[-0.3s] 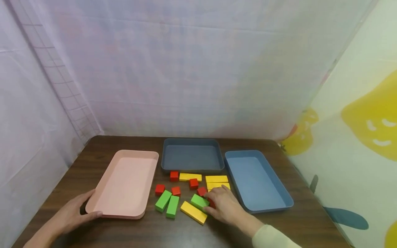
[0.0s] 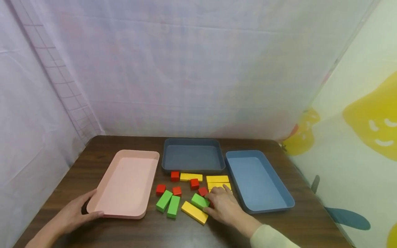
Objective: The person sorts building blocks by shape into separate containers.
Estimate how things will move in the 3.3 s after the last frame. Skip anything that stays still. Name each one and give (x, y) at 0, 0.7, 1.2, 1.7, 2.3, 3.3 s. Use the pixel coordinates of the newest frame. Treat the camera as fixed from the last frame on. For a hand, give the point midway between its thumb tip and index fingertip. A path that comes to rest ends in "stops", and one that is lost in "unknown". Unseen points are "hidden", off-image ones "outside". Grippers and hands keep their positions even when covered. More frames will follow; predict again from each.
green rectangular block: (200, 202) (197, 203) (197, 201) (175, 186) (140, 177) (124, 188)
right hand: (210, 202) (209, 200) (205, 199) (184, 184) (151, 175) (149, 171)

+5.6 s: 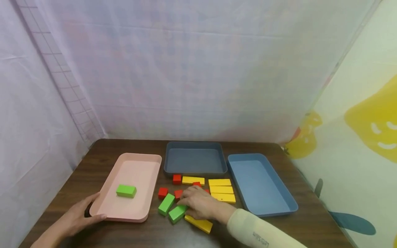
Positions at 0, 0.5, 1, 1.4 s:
green rectangular block: (177, 213) (171, 203) (156, 192) (141, 191)
right hand: (187, 207) (181, 200) (166, 190) (151, 189)

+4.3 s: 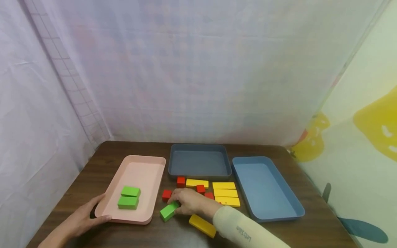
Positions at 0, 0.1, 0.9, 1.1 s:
green rectangular block: (169, 211) (170, 211) (162, 183) (156, 178)
right hand: (177, 206) (177, 207) (171, 181) (165, 176)

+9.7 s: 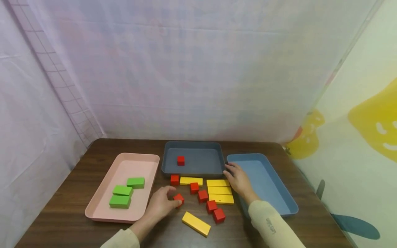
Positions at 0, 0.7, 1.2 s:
red cube: (179, 200) (178, 200) (181, 187)
left hand: (185, 194) (185, 198) (186, 185)

